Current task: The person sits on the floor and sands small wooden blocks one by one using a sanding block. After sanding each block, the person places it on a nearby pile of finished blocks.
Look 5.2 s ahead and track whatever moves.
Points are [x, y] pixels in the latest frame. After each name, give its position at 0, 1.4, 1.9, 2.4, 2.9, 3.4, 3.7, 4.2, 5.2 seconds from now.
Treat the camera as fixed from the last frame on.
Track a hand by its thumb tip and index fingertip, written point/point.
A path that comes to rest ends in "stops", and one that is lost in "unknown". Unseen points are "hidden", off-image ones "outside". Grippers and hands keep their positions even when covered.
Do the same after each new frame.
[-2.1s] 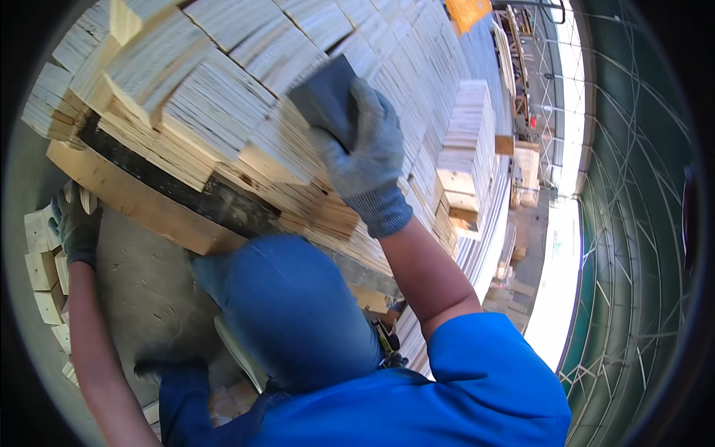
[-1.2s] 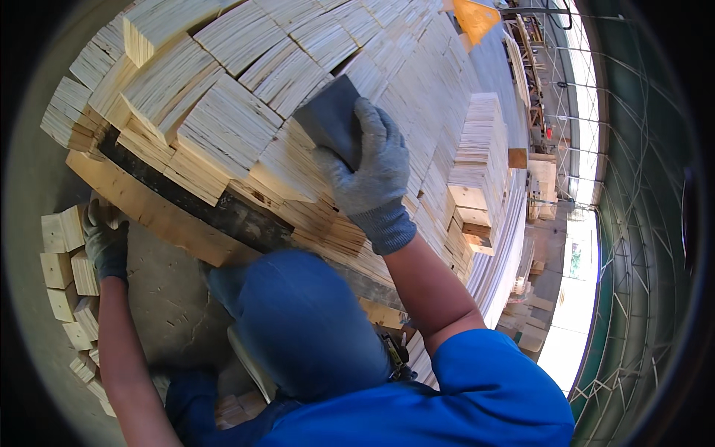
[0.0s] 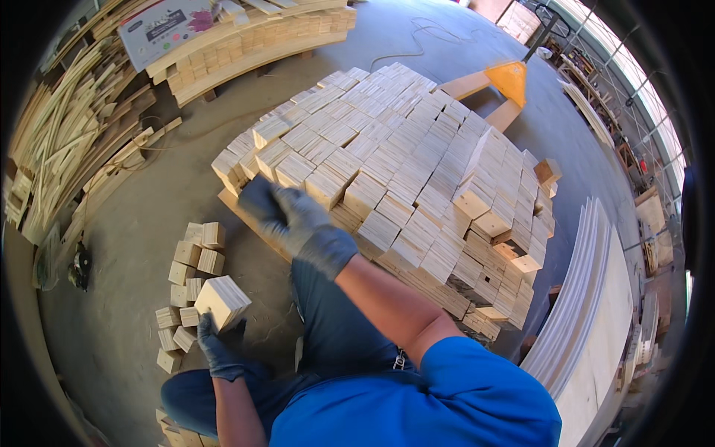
dark gray sanding block: [261, 200] [204, 295] [215, 323] [212, 329] [208, 300] [200, 262] [255, 286] [259, 297] [248, 298]
small plywood block: [222, 303] [208, 311] [208, 312] [206, 312] [215, 314] [221, 312] [214, 313] [221, 315] [208, 319]
left hand: [202, 315]/[213, 302] [193, 319]/[208, 299] [194, 325]/[209, 305] [192, 326]/[208, 304] [197, 324]/[215, 302] [197, 322]/[214, 302] [192, 323]/[206, 301] [215, 331]/[206, 303] [191, 326]/[196, 310]
right hand: [261, 227]/[273, 185] [210, 310]/[204, 276] [227, 340]/[213, 307] [228, 349]/[212, 316] [222, 318]/[212, 284] [205, 279]/[207, 248] [251, 282]/[252, 277] [255, 291]/[253, 288] [247, 303]/[246, 286]

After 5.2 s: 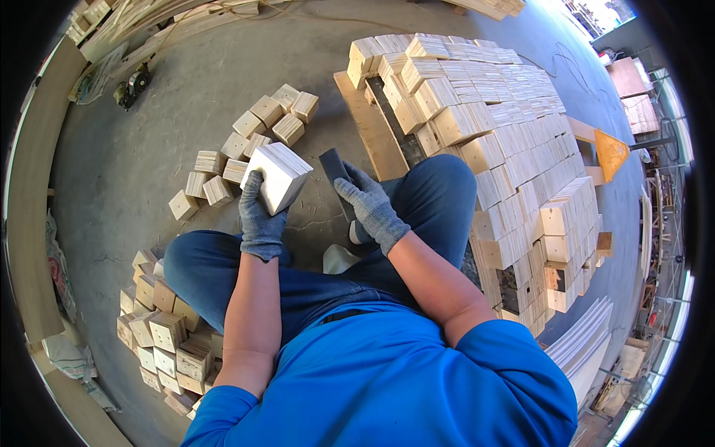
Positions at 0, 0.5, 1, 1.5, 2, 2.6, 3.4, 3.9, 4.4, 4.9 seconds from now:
dark gray sanding block: [336, 177] [293, 155] [324, 169] [295, 159] [307, 154] [349, 164] [321, 174] [360, 151] [332, 174] [335, 177]
small plywood block: [277, 177] [287, 193] [288, 181] [290, 196] [296, 192] [296, 188] [310, 208] [309, 201] [311, 192] [338, 173]
left hand: [255, 174]/[267, 162] [275, 179]/[289, 167] [258, 172]/[280, 159] [275, 181]/[292, 170] [285, 182]/[298, 176] [283, 183]/[278, 159] [307, 205]/[293, 161] [308, 202]/[293, 163] [319, 189]/[282, 151] [331, 234]/[273, 154]
right hand: [336, 181]/[338, 165] [298, 180]/[305, 142] [326, 185]/[335, 160] [300, 186]/[308, 144] [309, 177]/[318, 143] [352, 173]/[357, 156] [335, 187]/[324, 165] [361, 160]/[362, 150] [340, 178]/[322, 186] [358, 164]/[334, 158]

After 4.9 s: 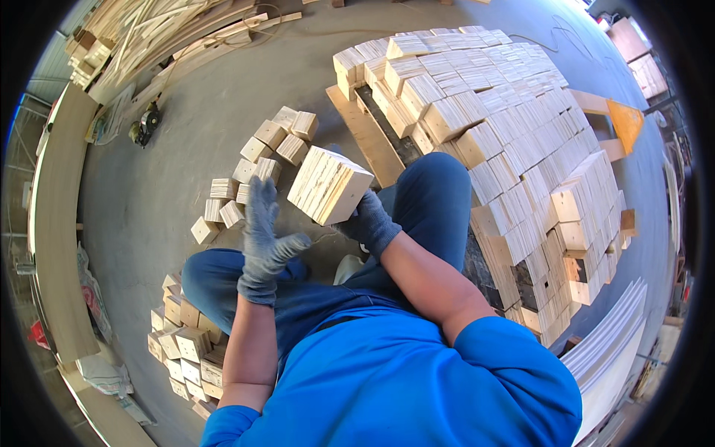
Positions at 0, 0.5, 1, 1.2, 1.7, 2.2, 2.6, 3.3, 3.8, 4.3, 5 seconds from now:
dark gray sanding block: [324, 191] [327, 193] [290, 175] [309, 147] [303, 168] [290, 172] [313, 173] [322, 162] [273, 193] [279, 193] [301, 190]
small plywood block: [330, 187] [276, 205] [281, 209] [288, 209] [293, 207] [290, 208] [290, 208] [290, 214] [309, 226] stops
left hand: [311, 246]/[258, 178] [250, 212]/[265, 191] [249, 206]/[277, 192] [251, 206]/[281, 189] [262, 202]/[291, 189] [262, 204]/[288, 194] [260, 206]/[284, 193] [285, 220]/[276, 188] [315, 227]/[289, 192] [312, 233]/[299, 194] [310, 237]/[302, 196]
right hand: [347, 176]/[325, 173] [331, 190]/[329, 187] [305, 196]/[313, 157] [315, 155]/[331, 132] [313, 187]/[324, 154] [302, 191]/[312, 159] [320, 187]/[333, 160] [337, 174]/[343, 147] [291, 207]/[292, 173] [301, 213]/[293, 173] [323, 203]/[321, 174]

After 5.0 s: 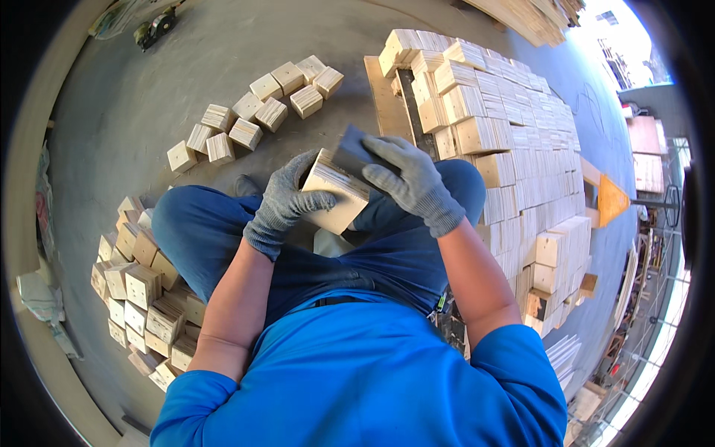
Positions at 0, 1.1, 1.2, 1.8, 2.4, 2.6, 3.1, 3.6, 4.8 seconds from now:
dark gray sanding block: [356, 153] [364, 148] [362, 150] [352, 150] [417, 86] [471, 105] [493, 144] [498, 157] [498, 157]
small plywood block: [334, 193] [323, 182] [321, 182] [321, 186] [298, 167] [290, 158] [293, 152] [290, 144] [502, 142]
left hand: [334, 204]/[327, 156] [320, 197]/[311, 147] [317, 196]/[309, 146] [323, 199]/[316, 152] [291, 166]/[293, 144] [269, 150]/[283, 141] [254, 142]/[292, 130] [265, 143]/[276, 137] [275, 142]/[294, 138]
right hand: [363, 172]/[365, 141] [366, 173]/[372, 139] [370, 174]/[376, 141] [358, 172]/[362, 139] [415, 99]/[431, 82] [466, 109]/[486, 101] [482, 150]/[506, 143] [423, 139]/[447, 122] [496, 154]/[519, 142]

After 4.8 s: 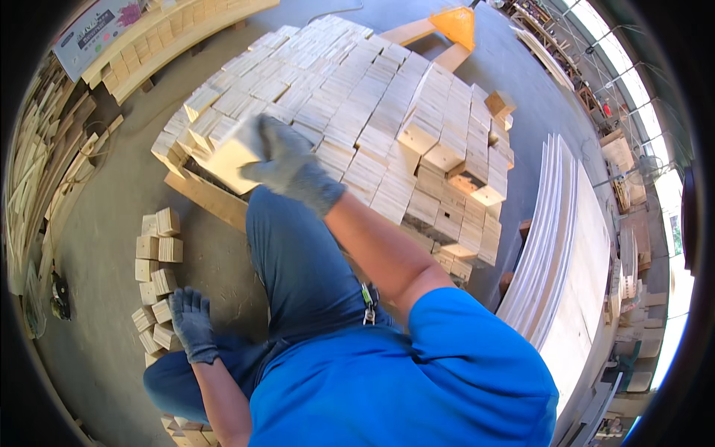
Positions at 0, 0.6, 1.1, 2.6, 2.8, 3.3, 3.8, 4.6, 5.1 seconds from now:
small plywood block: [240, 156] [378, 78] [413, 66] [418, 69] stops
small plywood block: [170, 249] [170, 249] [170, 249] [170, 249] [170, 249] [170, 249] [170, 249] [179, 253] [193, 267]
left hand: [173, 305]/[179, 290] [196, 311]/[201, 310] [212, 308]/[215, 309] [222, 313]/[218, 308] [234, 323]/[227, 311] [222, 307]/[204, 300] [215, 306]/[191, 306] [184, 266]/[161, 253] [200, 275]/[186, 270]
right hand: [246, 171]/[258, 132] [377, 92]/[388, 60] [417, 76]/[423, 50] [346, 102]/[351, 87] [313, 124]/[311, 103] [229, 163]/[223, 133] [201, 236]/[192, 212] [181, 261]/[175, 240] [182, 258]/[177, 236]

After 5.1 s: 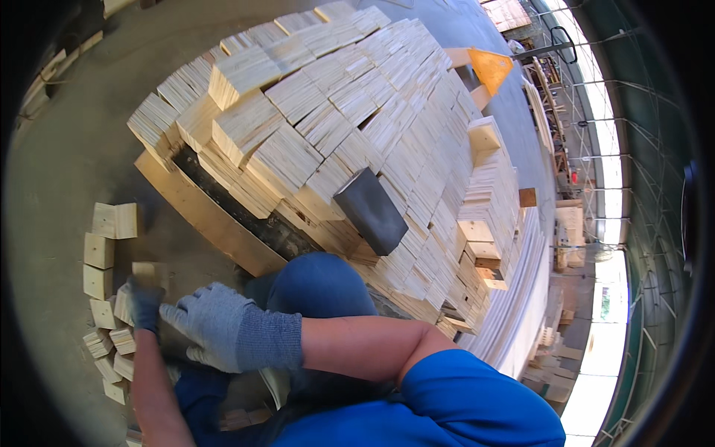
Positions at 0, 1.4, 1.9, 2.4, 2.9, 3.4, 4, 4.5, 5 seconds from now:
dark gray sanding block: [371, 211] [359, 187] [173, 420] [191, 441] [183, 434] [145, 337] [162, 353] [166, 350] [180, 352]
small plywood block: [150, 277] [148, 382] [151, 388] [141, 384] [141, 378] [160, 380] [170, 372] [168, 376] [169, 367]
left hand: [158, 288]/[138, 276] [154, 418]/[146, 385] [151, 428]/[144, 375] [147, 415]/[145, 375] [145, 405]/[147, 370] [145, 416]/[146, 376] [159, 408]/[154, 364] [160, 412]/[152, 367] [159, 400]/[154, 360]
right hand: [197, 354]/[173, 308] [352, 218]/[368, 161] [202, 421]/[169, 381] [219, 435]/[187, 425] [210, 429]/[178, 420] [152, 340]/[137, 285] [165, 352]/[152, 301] [170, 357]/[159, 305] [193, 367]/[185, 317]

